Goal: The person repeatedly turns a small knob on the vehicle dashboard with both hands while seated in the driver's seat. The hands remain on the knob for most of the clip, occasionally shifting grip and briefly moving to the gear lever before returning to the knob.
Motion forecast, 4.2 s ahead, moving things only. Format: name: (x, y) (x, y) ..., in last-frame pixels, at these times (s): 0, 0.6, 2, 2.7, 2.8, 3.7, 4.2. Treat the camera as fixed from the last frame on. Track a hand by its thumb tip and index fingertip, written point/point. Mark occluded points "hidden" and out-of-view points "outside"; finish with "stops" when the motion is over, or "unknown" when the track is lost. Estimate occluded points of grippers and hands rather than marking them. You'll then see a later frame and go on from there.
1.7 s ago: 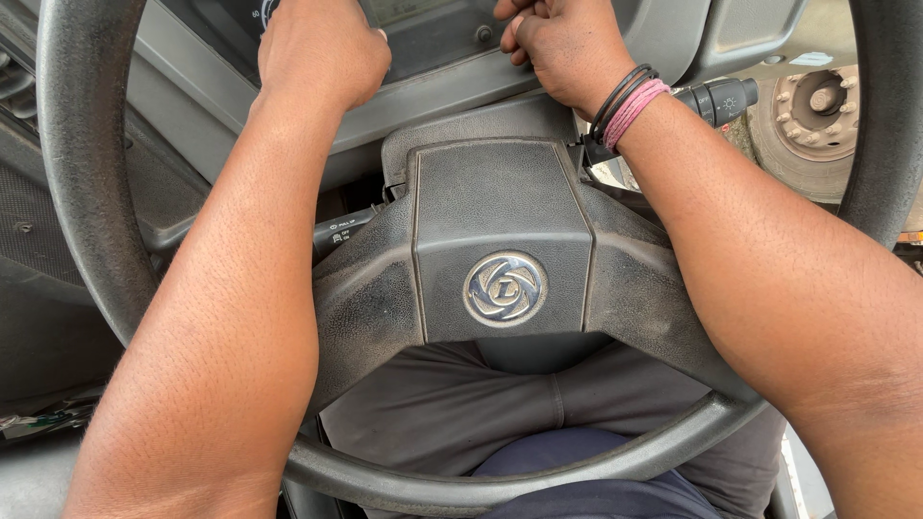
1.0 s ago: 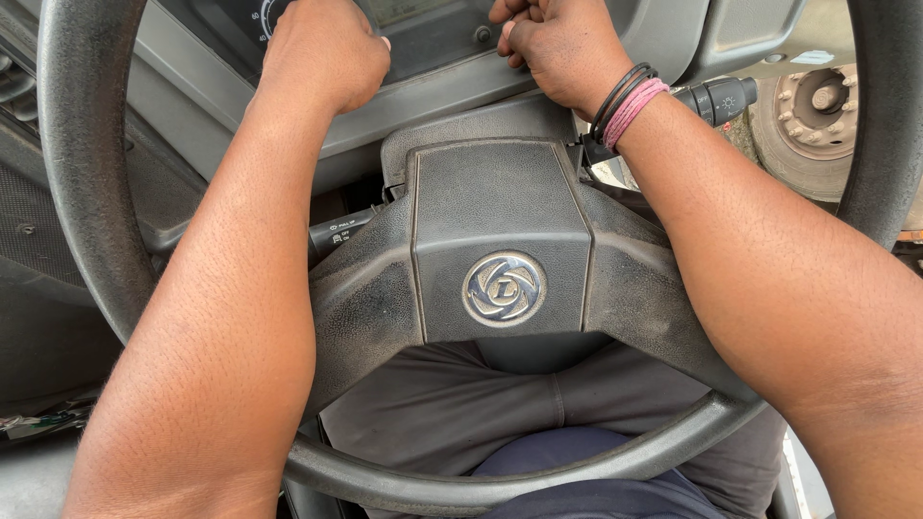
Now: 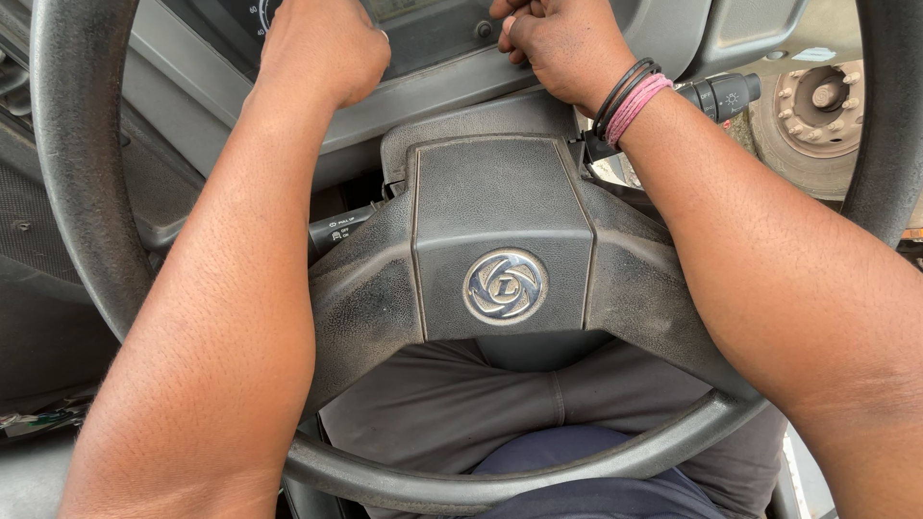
left hand: (354, 45)/(358, 51) (355, 51)/(362, 59) (356, 60)/(369, 54) (346, 63)/(360, 68) (346, 62)/(360, 72) (351, 53)/(359, 51) (356, 52)/(371, 37)

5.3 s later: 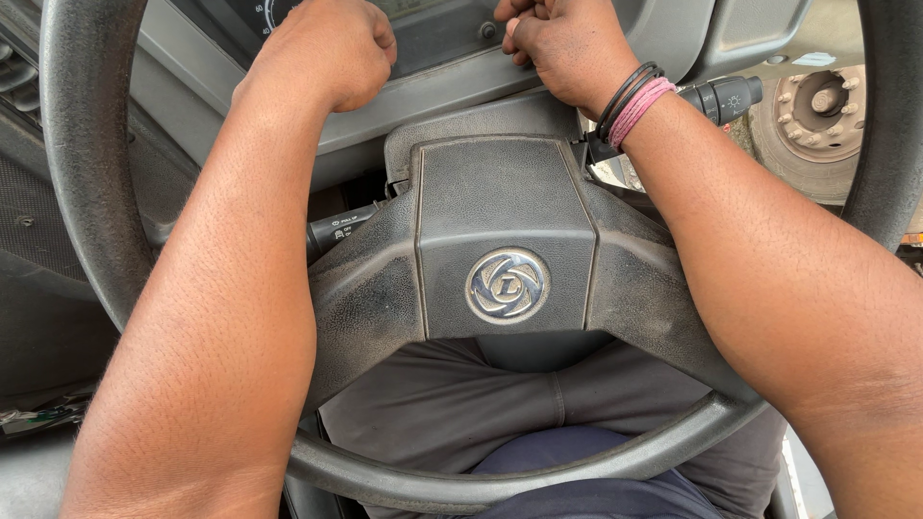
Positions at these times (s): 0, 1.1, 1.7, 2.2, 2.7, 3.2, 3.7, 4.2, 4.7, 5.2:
left hand: (362, 69)/(387, 45) (366, 65)/(385, 46) (358, 55)/(371, 51) (356, 46)/(367, 42) (357, 48)/(366, 42) (359, 48)/(368, 43) (360, 41)/(364, 37) (366, 38)/(368, 35) (369, 52)/(369, 47) (373, 48)/(368, 42)
right hand: (512, 28)/(500, 20) (512, 28)/(500, 19) (512, 29)/(500, 21) (510, 31)/(498, 22) (511, 40)/(494, 22) (510, 34)/(499, 15) (503, 48)/(498, 23) stops

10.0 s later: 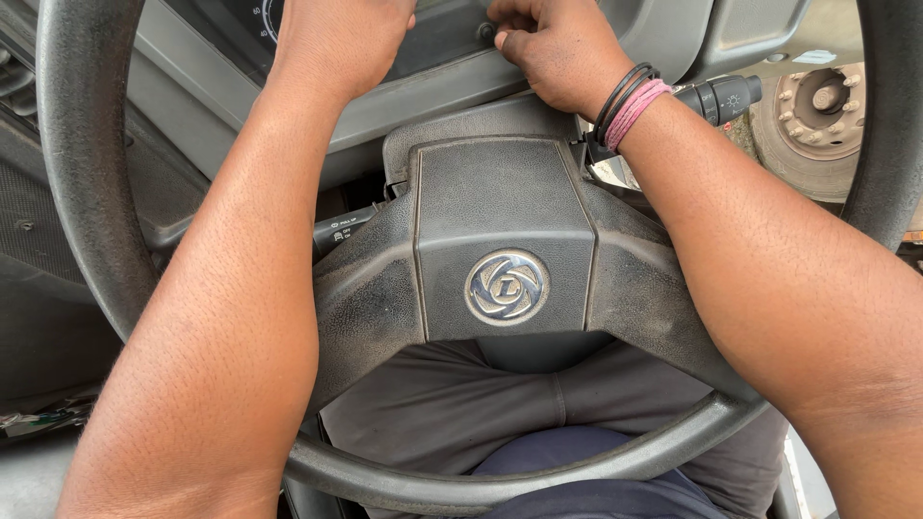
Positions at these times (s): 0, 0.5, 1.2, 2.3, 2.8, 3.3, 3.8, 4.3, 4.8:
small black dashboard knob: (486, 32) (488, 29) (492, 18) (487, 36) (481, 13) (481, 32) stops
right hand: (498, 39)/(496, 16) (499, 37)/(499, 17) (508, 31)/(515, 35) (500, 45)/(501, 16) (488, 18)/(502, 20) (487, 36)/(491, 17) (493, 43)/(494, 13) (498, 42)/(497, 14) (503, 40)/(493, 26)

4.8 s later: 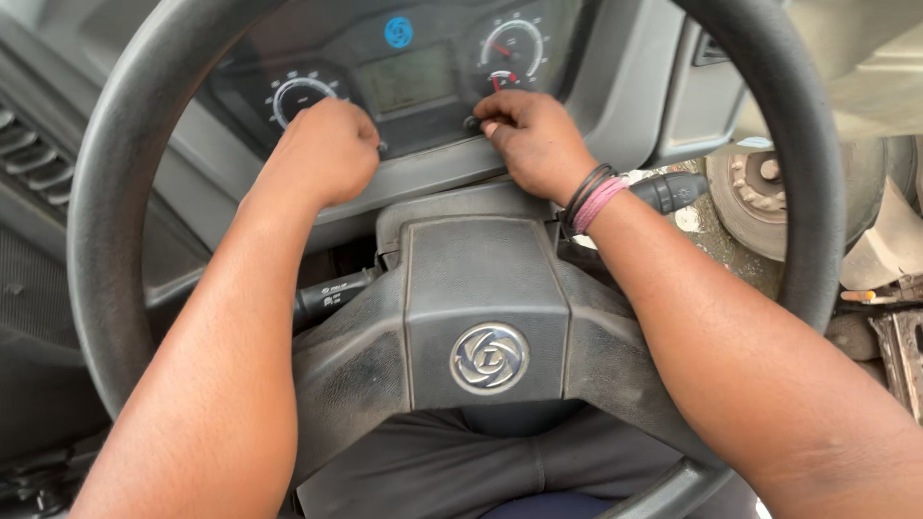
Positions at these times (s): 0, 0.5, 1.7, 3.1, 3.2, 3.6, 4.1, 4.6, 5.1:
left hand: (358, 152)/(372, 143) (362, 161)/(375, 150) (374, 158)/(389, 157) (377, 160)/(368, 155) (376, 160)/(366, 156) (374, 156)/(367, 157) (365, 146)/(373, 146) (365, 155)/(380, 141) (373, 162)/(382, 142)
right hand: (489, 127)/(481, 114) (489, 129)/(475, 118) (487, 130)/(474, 120) (490, 131)/(475, 121) (491, 131)/(475, 120) (491, 136)/(474, 128) (500, 142)/(479, 136) (498, 139)/(477, 132) (485, 140)/(475, 115)

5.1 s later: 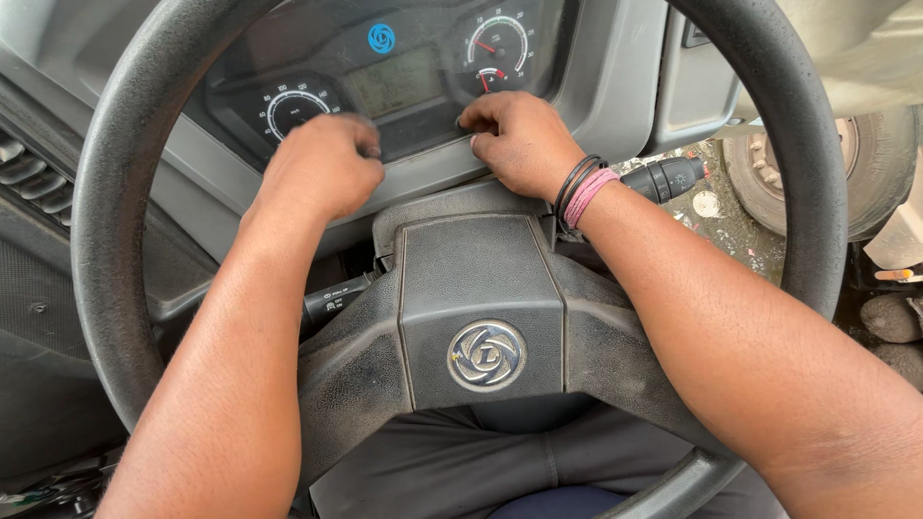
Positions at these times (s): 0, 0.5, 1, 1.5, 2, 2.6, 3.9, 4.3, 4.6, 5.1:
left hand: (366, 169)/(374, 148) (372, 159)/(368, 131) (336, 70)/(339, 58) (353, 102)/(363, 104) (360, 136)/(373, 133) (388, 143)/(391, 143) (397, 139)/(314, 9) (419, 182)/(358, 67) (416, 171)/(340, 58) (370, 134)/(252, 65)
right hand: (478, 140)/(466, 115) (473, 140)/(469, 114) (474, 140)/(469, 106) (476, 133)/(469, 111) (478, 126)/(468, 113) (477, 126)/(467, 114) (489, 111)/outside (450, 166)/(443, 54) (466, 137)/(492, 3) (510, 86)/(581, 8)

